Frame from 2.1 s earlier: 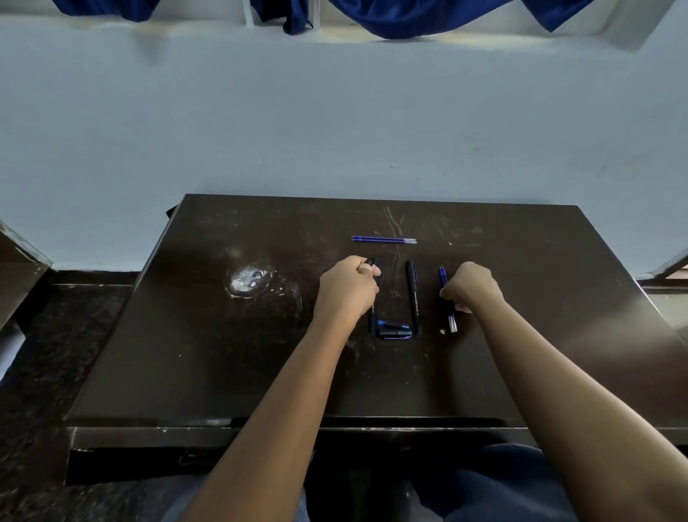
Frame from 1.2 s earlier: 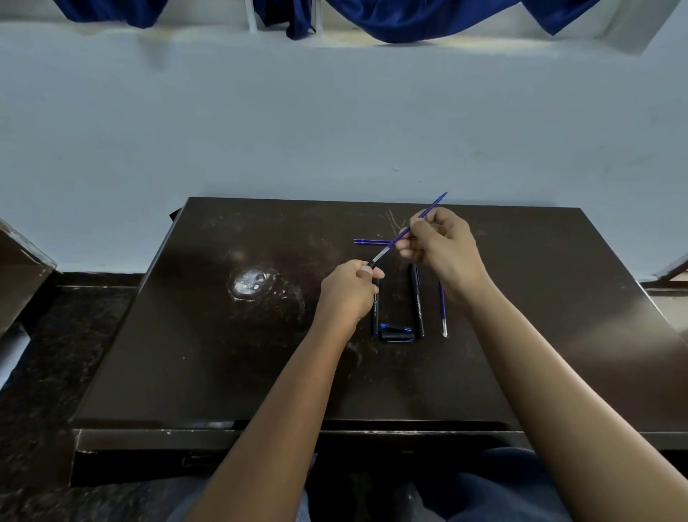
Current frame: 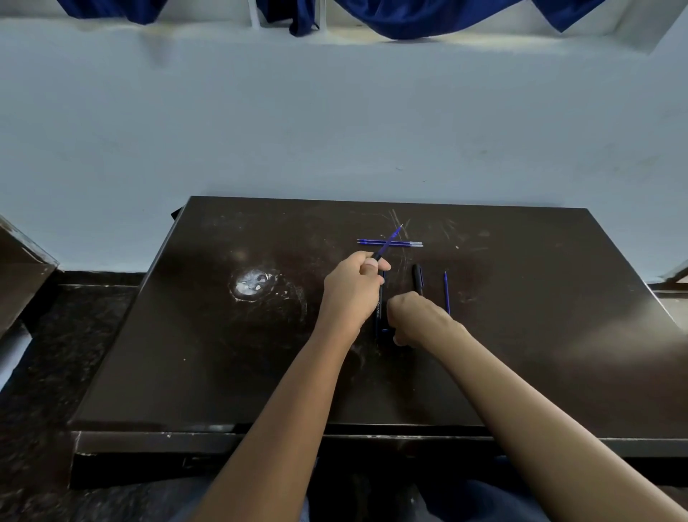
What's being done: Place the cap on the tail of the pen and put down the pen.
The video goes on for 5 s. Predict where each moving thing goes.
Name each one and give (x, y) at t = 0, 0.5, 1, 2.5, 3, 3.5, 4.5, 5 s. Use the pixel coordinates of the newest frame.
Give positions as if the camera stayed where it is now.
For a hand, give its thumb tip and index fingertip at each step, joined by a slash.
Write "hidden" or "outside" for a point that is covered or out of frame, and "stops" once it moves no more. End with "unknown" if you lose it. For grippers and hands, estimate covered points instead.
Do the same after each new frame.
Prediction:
blue-tipped pen grip: (402, 291) (405, 252) (429, 217) (403, 234) (400, 236) stops
left hand: (364, 256)/(384, 262) (364, 257)/(380, 259) (371, 257)/(387, 260) (370, 250)/(392, 268) (382, 253)/(381, 262) (376, 242)/(385, 269) (371, 240)/(383, 263) (378, 249)/(391, 267)
right hand: (396, 335)/(394, 317) (407, 262)/(406, 256) (424, 218)/(424, 218) (400, 234)/(400, 230) (396, 235)/(396, 234) (394, 233)/(396, 235) (389, 234)/(393, 239) (391, 237)/(392, 240)

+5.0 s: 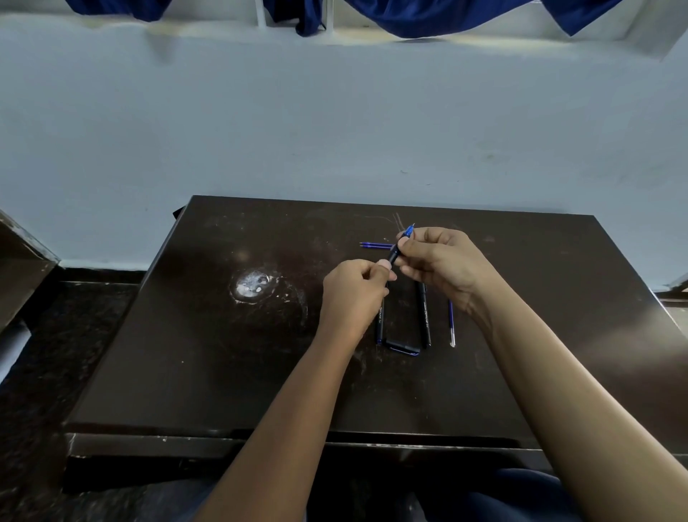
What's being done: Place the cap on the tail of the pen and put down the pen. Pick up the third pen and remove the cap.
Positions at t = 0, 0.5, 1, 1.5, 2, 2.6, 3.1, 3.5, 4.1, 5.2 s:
black pen barrel: (387, 266) (389, 267) (376, 266) (374, 270) (377, 277) (379, 294) (392, 289) (412, 292) (418, 286) (424, 332)
blue-tipped pen grip: (402, 241) (406, 244) (393, 246) (393, 251) (395, 262) hidden hidden hidden hidden hidden
black pen cap: (402, 348) (402, 348) (410, 317) (418, 284) (427, 249) (405, 286) (409, 272) (420, 277) (423, 279) hidden
black pen barrel: (380, 322) (380, 322) (380, 322) (380, 322) (380, 322) (380, 322) hidden hidden hidden (395, 292)
black pen cap: hidden hidden hidden hidden hidden (384, 274) (384, 274) (384, 274) (384, 274) (401, 269)
left hand: (382, 255)/(395, 273) (383, 262)/(403, 274) (366, 267)/(381, 271) (366, 269)/(380, 274) (370, 274)/(383, 277) (375, 290)/(379, 290) (384, 290)/(385, 292) (410, 294)/(400, 292) (413, 293)/(405, 285) (389, 279)/(381, 295)
right hand: (395, 242)/(396, 245) (395, 237)/(394, 238) (400, 356)/(405, 325) (398, 306)/(401, 298) (430, 255)/(421, 243) (410, 286)/(395, 280) (441, 296)/(436, 289) (430, 312)/(427, 301) (428, 311)/(424, 299) (381, 276)/(399, 281)

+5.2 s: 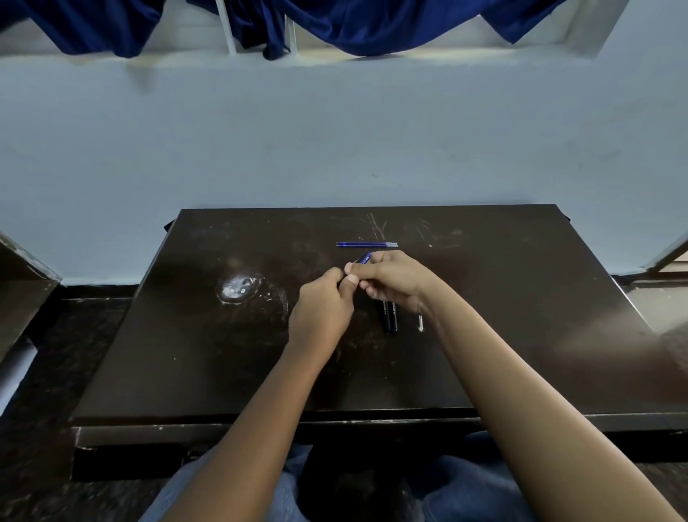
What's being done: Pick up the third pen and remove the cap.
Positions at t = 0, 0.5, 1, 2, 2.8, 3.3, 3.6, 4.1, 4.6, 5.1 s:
black pen barrel: (346, 279) (340, 280) (336, 281) (329, 269) (340, 264) stops
black pen cap: (362, 262) (362, 257) (376, 245) (366, 312) stops
blue-tipped pen grip: hidden hidden (347, 266) (338, 252) (346, 248) (349, 244) (344, 244) (346, 246) (346, 245) (397, 227)
left hand: (350, 271)/(346, 286) (349, 261)/(339, 295) (347, 263)/(331, 299) (334, 262)/(339, 276) (339, 263)/(354, 275) (340, 259)/(357, 269) (336, 261)/(354, 268) (337, 258)/(355, 269) (337, 262)/(356, 268) (332, 261)/(353, 260)
right hand: (343, 269)/(359, 271) (341, 263)/(348, 265) (365, 247)/(363, 246) (350, 246)/(346, 254) (344, 247)/(340, 252) (338, 244)/(339, 252) (340, 244)/(341, 247) (347, 250)/(341, 240) (342, 241)/(337, 245) (393, 233)/(392, 227)

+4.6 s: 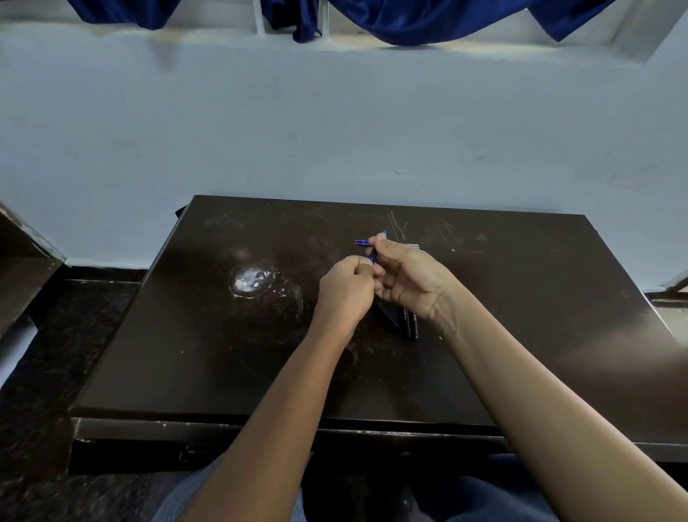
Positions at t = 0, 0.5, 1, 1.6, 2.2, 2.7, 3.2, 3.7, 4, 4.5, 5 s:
black pen barrel: (370, 263) (369, 267) (366, 267) (363, 269) hidden hidden hidden hidden hidden hidden (348, 263)
blue-tipped pen grip: (378, 244) (430, 229) (389, 298) (389, 310) stops
blue ink refill: hidden hidden hidden hidden (323, 211) (317, 228) (311, 229) (313, 230) (311, 231) (356, 237) (356, 237)
left hand: (365, 262)/(384, 269) (359, 260)/(380, 260) (355, 260)/(376, 259) (358, 264)/(375, 267) (342, 260)/(361, 260) (341, 259)/(361, 260) (341, 257)/(359, 258) (342, 259)/(361, 259) (341, 259)/(362, 260) (341, 257)/(361, 258) (340, 261)/(355, 260)
right hand: (371, 239)/(366, 244) (423, 234)/(421, 228) (390, 298)/(394, 294) (381, 233)/(382, 233) (388, 230)/(374, 228) (382, 237)/(367, 236) (377, 236)/(367, 238) (373, 244)/(370, 238) (373, 244)/(369, 238) (375, 240)/(371, 232) (437, 262)/(443, 257)

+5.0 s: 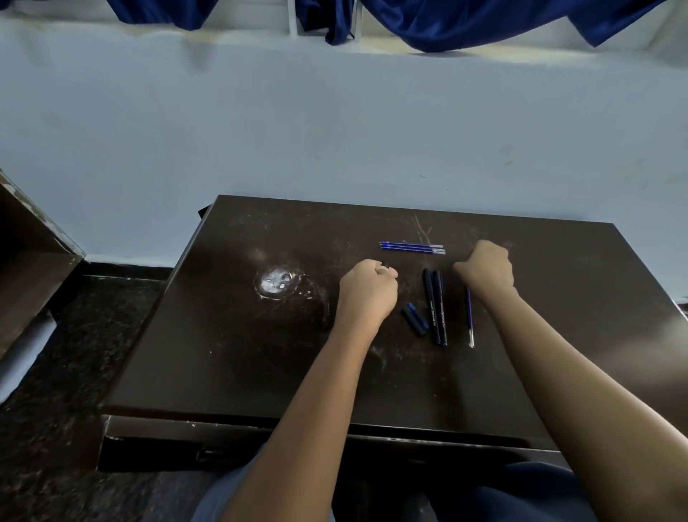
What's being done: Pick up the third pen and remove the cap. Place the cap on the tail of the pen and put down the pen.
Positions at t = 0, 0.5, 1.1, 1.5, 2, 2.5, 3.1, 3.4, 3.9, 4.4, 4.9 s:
black pen barrel: (383, 267) (390, 269) (395, 268) (393, 260) (395, 256) (397, 262) (396, 264) (397, 265) (394, 267) (397, 264) (383, 272)
blue-tipped pen grip: (418, 316) (418, 316) (418, 316) (418, 316) (415, 314) (411, 311) (423, 280) (430, 263) (443, 230) (420, 237) (407, 247)
blue ink refill: (470, 315) (474, 300) (467, 229) (440, 234) (437, 234) (441, 241) (438, 245) (440, 244) (439, 247) hidden hidden
left hand: (375, 266)/(389, 264) (378, 265)/(395, 272) (384, 267)/(404, 274) (384, 257)/(405, 267) (383, 255)/(403, 263) (386, 259)/(400, 261) (387, 261)/(401, 263) (388, 262)/(402, 264) (386, 262)/(403, 266) (390, 260)/(405, 266) (396, 260)/(392, 268)
right hand: (467, 268)/(472, 263) (462, 305)/(468, 303) (429, 236)/(427, 235) (414, 266)/(403, 265) (411, 320)/(419, 307) (407, 309)/(416, 308) (422, 311)/(430, 298) (420, 315)/(425, 301) (440, 230)/(438, 230) (418, 237)/(416, 233) (404, 242)/(407, 244)

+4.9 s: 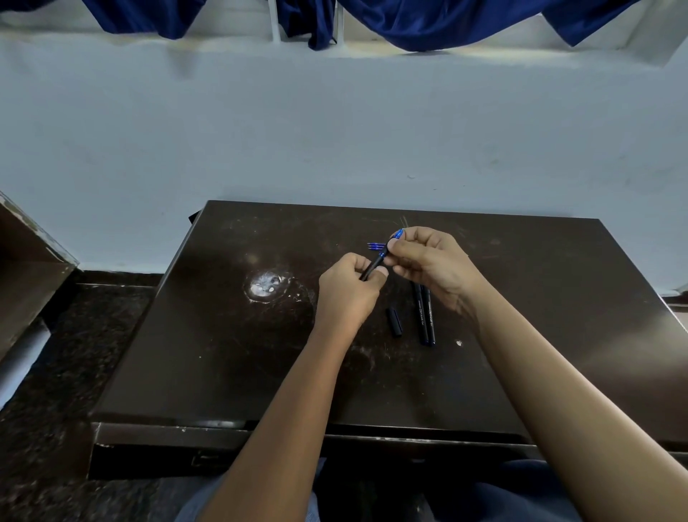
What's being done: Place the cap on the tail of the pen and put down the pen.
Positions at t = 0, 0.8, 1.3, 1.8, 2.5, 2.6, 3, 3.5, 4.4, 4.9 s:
black pen barrel: (367, 273) (379, 267) (383, 271) (383, 266) (384, 266) (385, 264) (384, 263) (367, 265) (379, 268) (372, 271)
black pen cap: (393, 322) (393, 322) (393, 322) (393, 322) (393, 322) (393, 322) (393, 322) (393, 322) (421, 232) (386, 252)
left hand: (379, 261)/(375, 269) (379, 251)/(384, 273) (374, 254)/(393, 280) (380, 263)/(387, 274) (381, 257)/(401, 277) (381, 257)/(399, 277) (378, 257)/(396, 276) (354, 266)/(369, 274) (369, 268)/(379, 273) (365, 269)/(377, 281)
right hand: (386, 244)/(389, 245) (387, 243)/(386, 247) (387, 244)/(386, 250) (384, 241)/(390, 254) (394, 242)/(384, 237) (395, 239)/(380, 233) (389, 243)/(384, 237) (386, 288)/(391, 276) (422, 230)/(427, 220) (377, 260)/(388, 240)

